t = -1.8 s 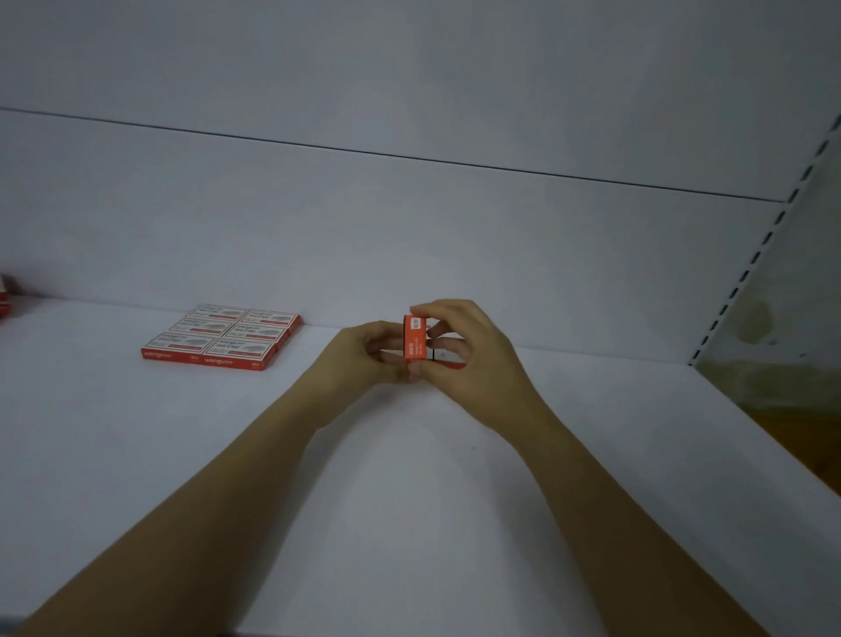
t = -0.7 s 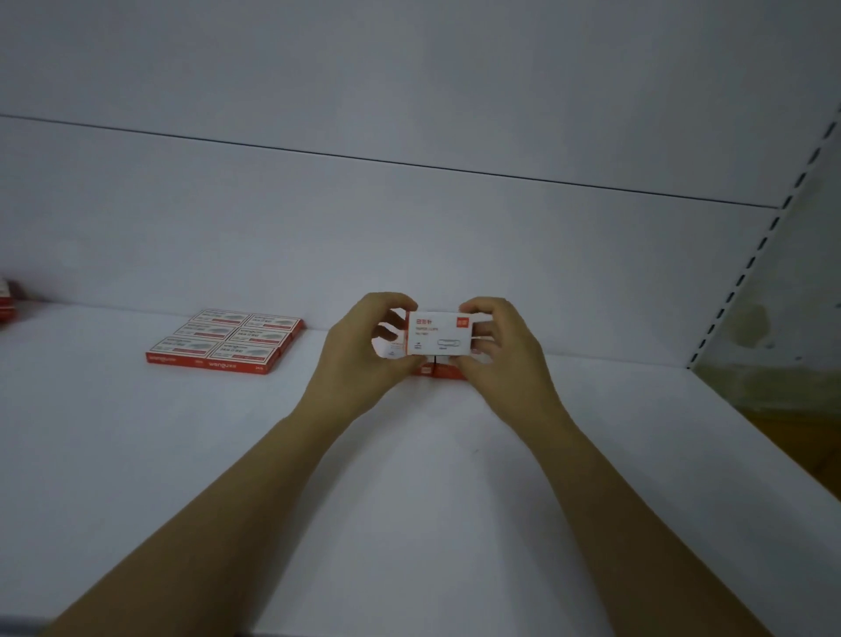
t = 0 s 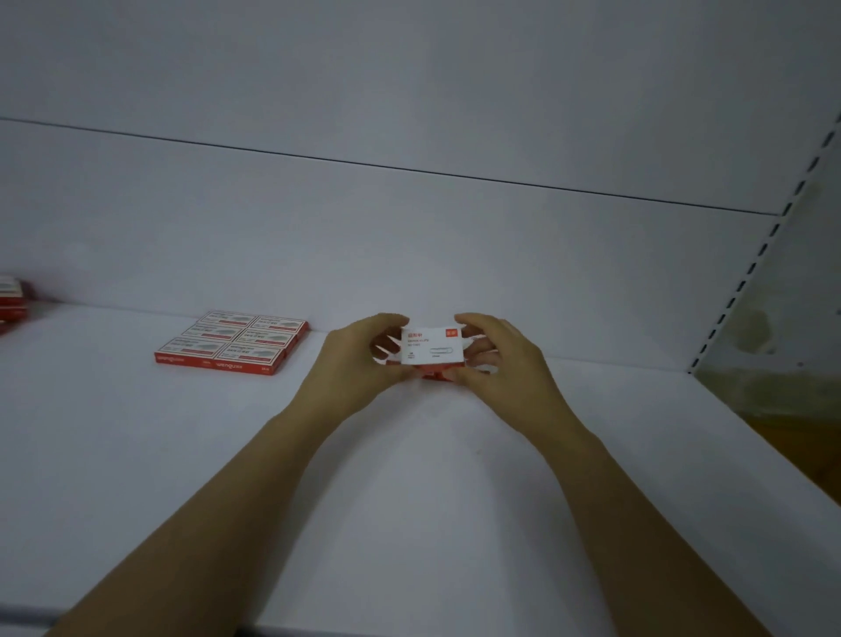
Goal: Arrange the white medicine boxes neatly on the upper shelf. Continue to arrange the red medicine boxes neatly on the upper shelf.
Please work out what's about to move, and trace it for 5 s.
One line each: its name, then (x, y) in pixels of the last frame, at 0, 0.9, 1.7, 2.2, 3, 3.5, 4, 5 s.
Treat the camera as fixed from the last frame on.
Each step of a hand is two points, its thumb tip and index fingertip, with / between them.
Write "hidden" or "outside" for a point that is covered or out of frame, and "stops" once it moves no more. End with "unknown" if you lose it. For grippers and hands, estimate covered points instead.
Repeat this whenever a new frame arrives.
white medicine box with orange-red sides: (432, 347) (411, 379) hidden hidden hidden hidden hidden hidden
left hand: (415, 368)/(408, 318) (394, 392)/(393, 365) (173, 342)/(153, 317) outside outside outside outside outside
right hand: (445, 367)/(454, 315) (427, 391)/(430, 367) (217, 318)/(239, 278) outside outside outside outside/(1, 240) (11, 262)/(21, 245)

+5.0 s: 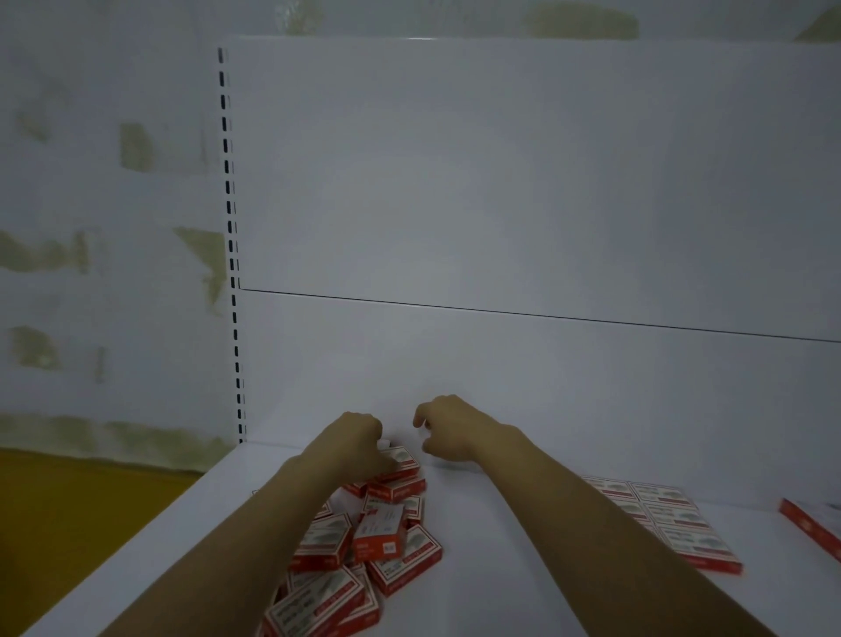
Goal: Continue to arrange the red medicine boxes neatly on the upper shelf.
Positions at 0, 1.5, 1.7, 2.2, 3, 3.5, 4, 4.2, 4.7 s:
red medicine box with printed label: (399, 458) (651, 441) (678, 455) (727, 439) (689, 444) (701, 434) (688, 435) (693, 442) (707, 438)
left hand: (399, 457)/(380, 445) (630, 418)/(618, 427) (658, 420)/(649, 453) (717, 476)/(692, 430) (678, 457)/(661, 407) (663, 446)/(671, 416) (676, 439)/(646, 391) (689, 444)/(657, 398) (708, 451)/(688, 403)
right hand: (428, 434)/(414, 412) (678, 432)/(659, 442) (707, 427)/(680, 466) (743, 447)/(733, 397) (701, 472)/(690, 425) (712, 438)/(730, 420) (708, 461)/(686, 416) (705, 472)/(679, 429) (709, 459)/(703, 417)

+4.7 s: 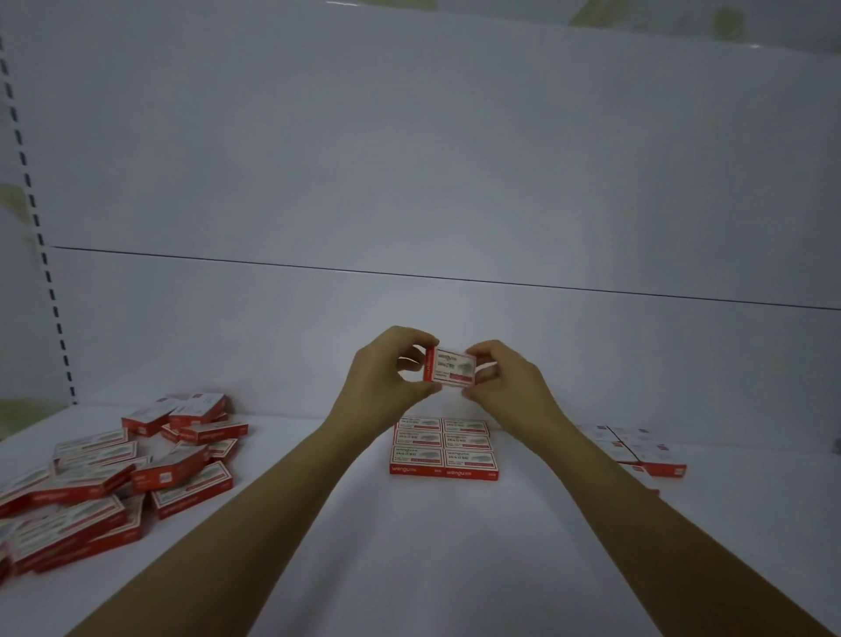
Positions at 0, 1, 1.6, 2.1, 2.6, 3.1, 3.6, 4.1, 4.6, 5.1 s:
red medicine box with printed label: (449, 366) (424, 462) (417, 481) stops
red medicine box with printed label: (83, 482) (83, 482) (83, 482) (83, 482) (83, 482) outside (32, 419) (63, 396) (223, 382) (387, 405)
left hand: (443, 376)/(435, 338) (404, 483)/(403, 449) (399, 498)/(395, 468) (355, 465)/(346, 436) (48, 482)/(48, 461) outside (0, 451)/outside (34, 429)/(10, 375) (201, 401)/(189, 365) (365, 384)/(366, 415)
right hand: (462, 386)/(464, 353) (446, 480)/(438, 445) (439, 503)/(435, 469) (381, 453)/(385, 426) (119, 484)/(120, 454) (69, 480)/(86, 457) (34, 436)/outside (82, 409)/(64, 358) (240, 388)/(242, 354) (402, 385)/(394, 413)

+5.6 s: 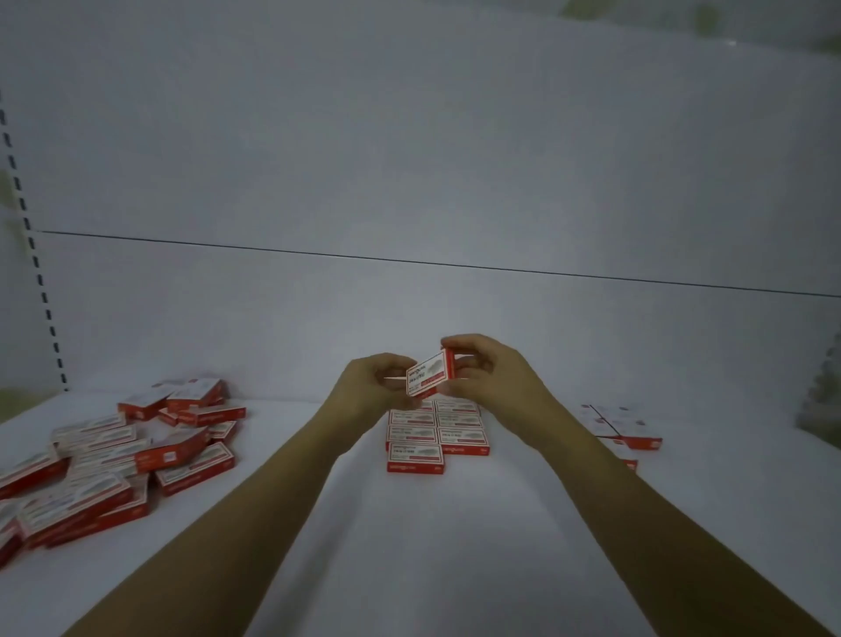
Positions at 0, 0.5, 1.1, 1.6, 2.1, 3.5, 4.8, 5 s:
red medicine box with printed label: (430, 373) (419, 368) (437, 363) (436, 368) (442, 377) (469, 459) hidden hidden
left hand: (421, 405)/(422, 371) (408, 388)/(403, 354) (415, 383)/(414, 351) (420, 375)/(412, 335) (450, 389)/(446, 347) (404, 462)/(401, 440) (32, 479)/(22, 452) (50, 468)/(50, 444)
right hand: (440, 388)/(438, 343) (430, 383)/(435, 348) (456, 372)/(461, 351) (459, 389)/(455, 349) (448, 401)/(448, 371) (480, 466)/(475, 441) (127, 466)/(94, 421) (154, 452)/(147, 411)

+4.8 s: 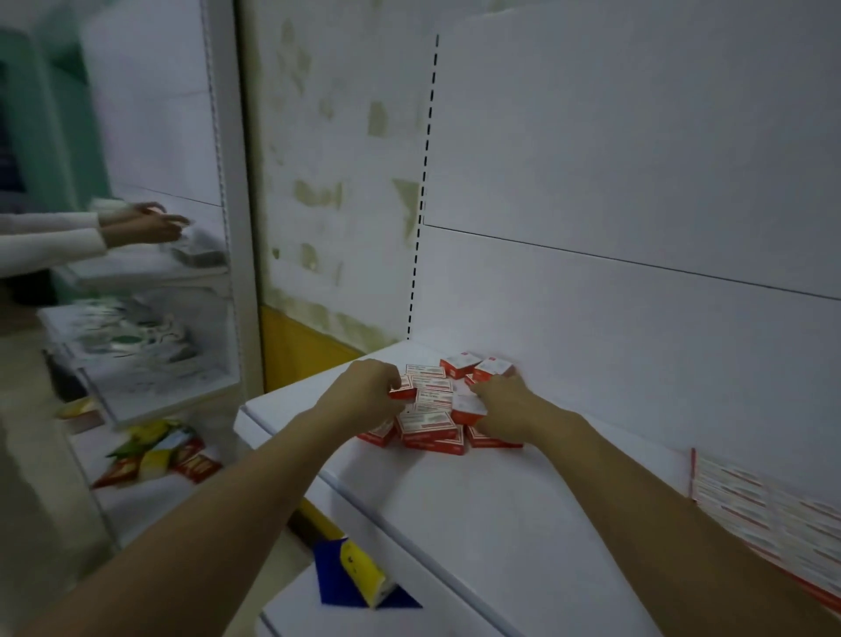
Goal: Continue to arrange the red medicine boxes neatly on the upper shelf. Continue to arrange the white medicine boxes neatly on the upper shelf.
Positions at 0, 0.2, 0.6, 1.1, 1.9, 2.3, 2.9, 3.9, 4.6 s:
white medicine box with orange-red sides: (468, 406) (481, 401) (664, 401) outside hidden hidden hidden outside outside
left hand: (408, 396)/(403, 376) (417, 393)/(416, 377) (590, 396)/(584, 377) outside unknown
right hand: (454, 411)/(439, 369) (472, 409)/(469, 374) (659, 413)/(653, 367) outside unknown

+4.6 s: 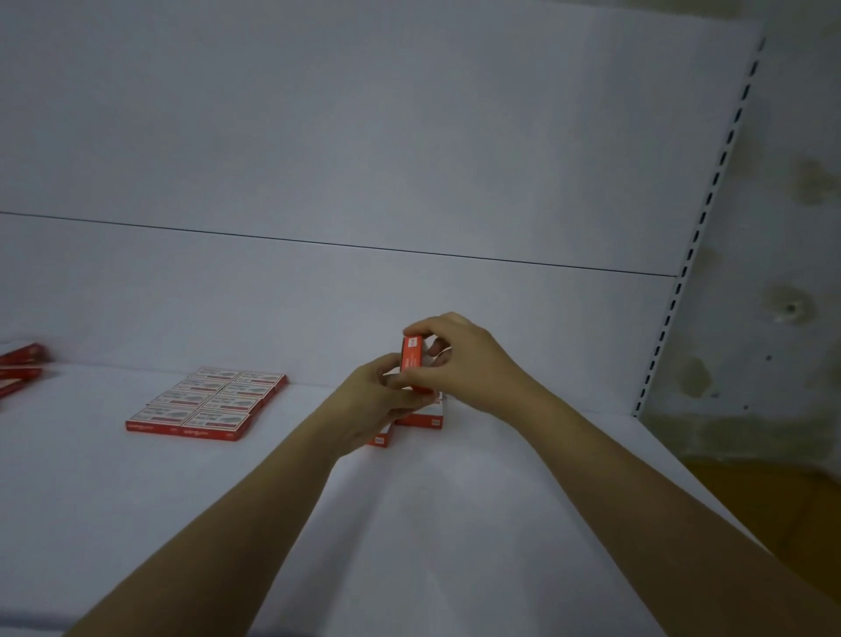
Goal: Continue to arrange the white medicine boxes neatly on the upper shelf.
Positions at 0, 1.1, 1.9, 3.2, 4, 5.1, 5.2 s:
white medicine box with orange-red sides: (413, 356) (433, 354) (453, 387) (423, 396) (422, 432) hidden hidden
left hand: (429, 401)/(436, 361) (411, 372)/(407, 336) (456, 408)/(464, 357) (410, 382)/(398, 382) (372, 428)/(349, 412) (61, 419)/(32, 396) outside
right hand: (398, 370)/(400, 328) (446, 371)/(451, 336) (441, 408)/(440, 370) (438, 405)/(431, 400) (439, 444)/(437, 418) (172, 402)/(172, 371) (74, 410)/(75, 368)

